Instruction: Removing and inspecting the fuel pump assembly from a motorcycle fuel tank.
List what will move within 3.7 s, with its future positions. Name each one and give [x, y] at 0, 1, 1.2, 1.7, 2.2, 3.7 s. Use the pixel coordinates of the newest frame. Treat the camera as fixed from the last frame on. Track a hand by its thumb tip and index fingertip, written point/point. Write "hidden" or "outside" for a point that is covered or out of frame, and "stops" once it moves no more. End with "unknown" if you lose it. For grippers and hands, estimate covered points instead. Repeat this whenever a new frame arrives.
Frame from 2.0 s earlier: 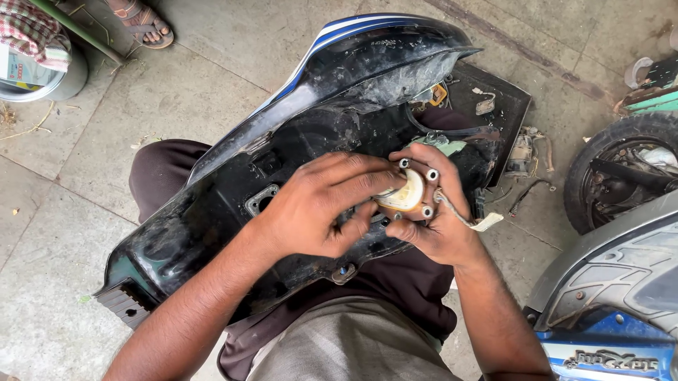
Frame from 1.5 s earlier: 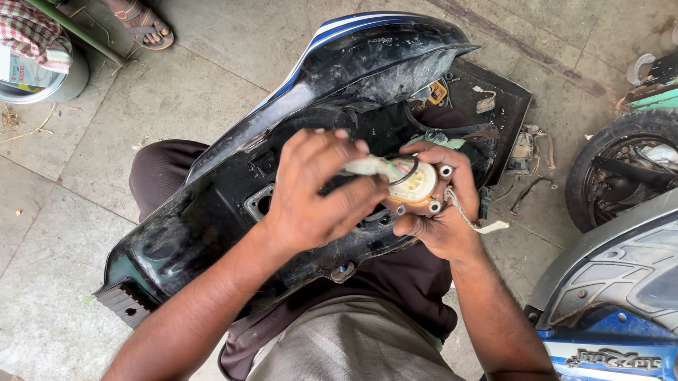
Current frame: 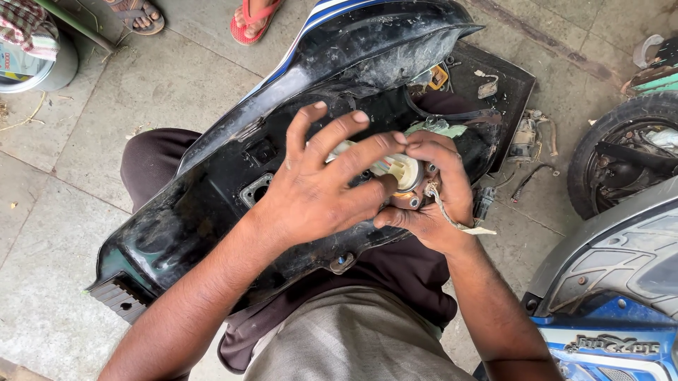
white fuel pump assembly with metal flange: [394, 173] [408, 171] [409, 171] [403, 174] [398, 172] [392, 187]
black rubber O-ring: [404, 174] [422, 173] [422, 174] [415, 177] [413, 176] [397, 185]
left hand: [387, 201]/[373, 192] [403, 207]/[408, 195] [402, 205]/[403, 192] [402, 212]/[398, 195] [410, 213]/[397, 195] [391, 219]/[391, 177]
right hand: [381, 225]/[414, 149] [403, 226]/[447, 154] [401, 226]/[444, 155] [393, 228]/[437, 159] [388, 213]/[440, 169] [376, 224]/[426, 177]

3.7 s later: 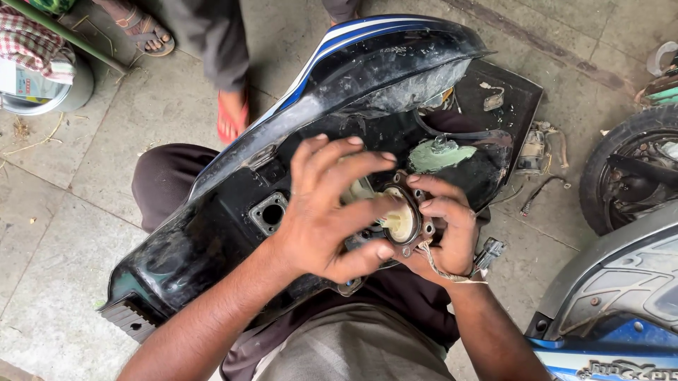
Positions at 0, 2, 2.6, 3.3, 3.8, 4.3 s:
white fuel pump assembly with metal flange: [394, 214] [415, 193] [416, 193] [426, 194] [428, 201] [424, 202]
black rubber O-ring: [399, 214] [438, 202] [443, 204] [463, 209] [456, 215] [451, 212]
left hand: [393, 248]/[393, 205] [418, 212]/[420, 230] [426, 212]/[424, 225] [422, 210]/[425, 223] [296, 156]/[278, 122] [292, 151]/[267, 105]
right hand: [380, 248]/[429, 204] [405, 228]/[484, 199] [414, 223]/[485, 192] [426, 243]/[499, 194] [423, 260]/[492, 199] [424, 266]/[483, 198]

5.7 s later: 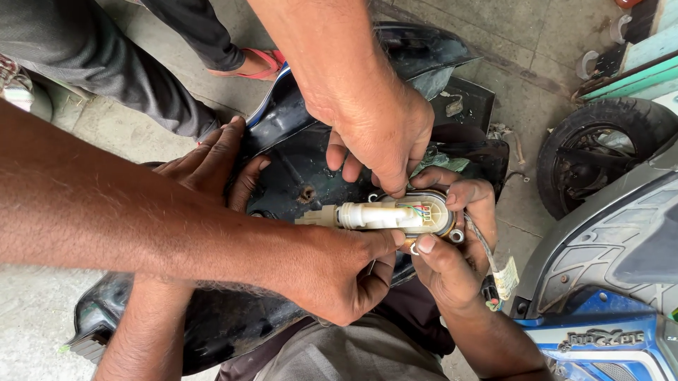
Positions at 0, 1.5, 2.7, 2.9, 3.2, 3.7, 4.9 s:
white fuel pump assembly with metal flange: [394, 216] [384, 212] [371, 214] [377, 206] [378, 203] [413, 175] [404, 205]
black rubber O-ring: [422, 214] [412, 213] [404, 214] [408, 209] [412, 208] [439, 185] [433, 210]
left hand: [337, 207]/[342, 212] [372, 229]/[369, 239] [383, 330]/[391, 327] [370, 276]/[366, 265] [360, 224]/[368, 213] [372, 181]/[390, 165] [413, 228]/[418, 191]
right hand: [429, 238]/[450, 195] [478, 187]/[430, 182] [459, 193]/[422, 195] [465, 185]/[429, 186] [468, 188]/[434, 186] [501, 172]/[468, 165] [455, 185]/[444, 145]

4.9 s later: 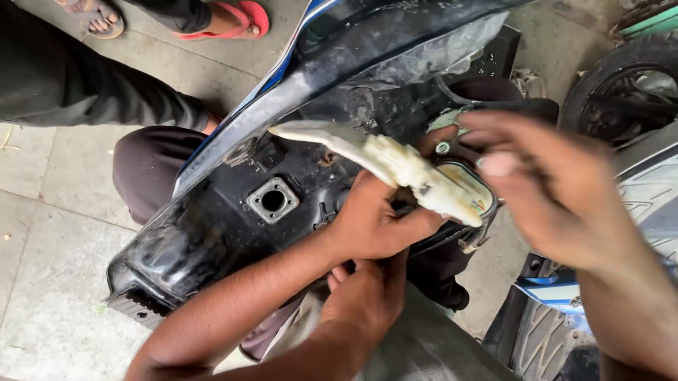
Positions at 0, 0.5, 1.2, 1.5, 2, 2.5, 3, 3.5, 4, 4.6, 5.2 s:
white fuel pump assembly with metal flange: [429, 185] [459, 183] [574, 164] [577, 166] [462, 178] [439, 177] [430, 180] [424, 184] [428, 191] [446, 155] [445, 149]
black rubber O-ring: [463, 190] [497, 180] [543, 165] [538, 166] [447, 196] hidden hidden hidden hidden hidden [433, 165]
left hand: [438, 209]/[444, 169] [452, 215]/[452, 179] [383, 202]/[410, 190] [380, 198]/[398, 186] [421, 182]/[427, 134] [425, 181]/[436, 151] [425, 177]/[431, 154] [420, 175]/[430, 154] [417, 180]/[431, 162] [422, 160]/[430, 117] [418, 169]/[425, 104]
right hand: [492, 164]/[477, 115] [493, 148]/[460, 121] [615, 143]/[539, 121] [612, 156]/[527, 120] [498, 176]/[462, 139] [482, 176]/[479, 127] [463, 169]/[470, 134] [464, 171]/[471, 136] [460, 170]/[468, 140] [471, 158]/[464, 117] [464, 168]/[462, 109]

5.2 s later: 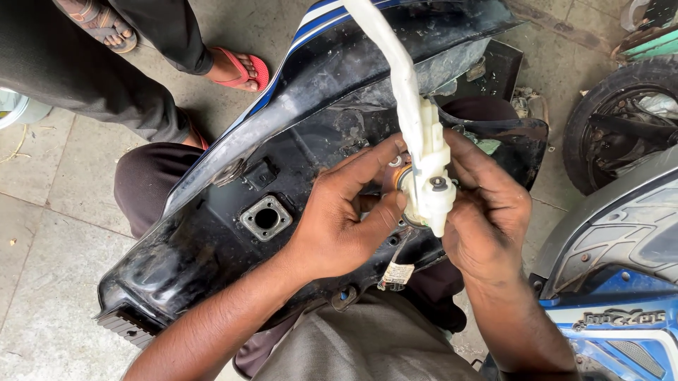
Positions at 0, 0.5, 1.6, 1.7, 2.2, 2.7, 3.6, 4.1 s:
white fuel pump assembly with metal flange: [427, 178] [413, 168] [426, 157] [427, 156] [417, 157] [416, 159] [416, 165] [421, 180]
left hand: [400, 197]/[407, 134] [394, 195]/[395, 131] [404, 220]/[413, 132] [405, 220]/[414, 133] [405, 219]/[404, 133] [397, 211]/[400, 137] [397, 199]/[382, 131] [403, 196]/[401, 143]
right hand: [447, 196]/[444, 139] [437, 206]/[443, 129] [437, 209]/[446, 140] [438, 208]/[445, 142] [421, 221]/[432, 140] [430, 213]/[431, 141] [447, 194]/[445, 140] [450, 190]/[451, 157]

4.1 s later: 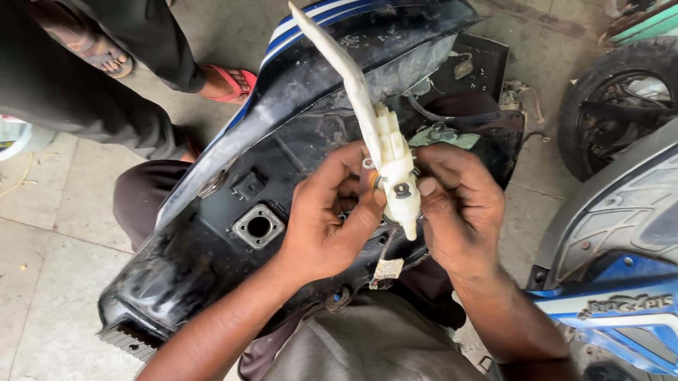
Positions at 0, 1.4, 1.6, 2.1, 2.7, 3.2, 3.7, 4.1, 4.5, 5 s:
white fuel pump assembly with metal flange: [396, 178] [467, 192] [505, 214] [375, 190] [354, 184] [331, 174] [335, 180] [332, 182] [320, 189] [310, 203]
black rubber O-ring: hidden [441, 209] [465, 226] [371, 224] [363, 212] [355, 209] [360, 221] [359, 224] [348, 233] [337, 246]
left hand: [379, 194]/[373, 143] [295, 189]/[298, 176] [322, 218]/[327, 196] [383, 300]/[352, 173] [380, 255]/[366, 180] [357, 249]/[358, 177] [348, 252]/[367, 168] [343, 250]/[365, 167] [318, 272]/[363, 170] [280, 290]/[352, 179]
right hand: [426, 186]/[425, 153] [486, 239]/[426, 173] [501, 261]/[445, 184] [414, 234]/[377, 207] [401, 235]/[366, 200] [388, 247]/[369, 189] [401, 254]/[377, 161] [401, 241]/[398, 185] [378, 268]/[396, 210] [362, 256]/[368, 244]

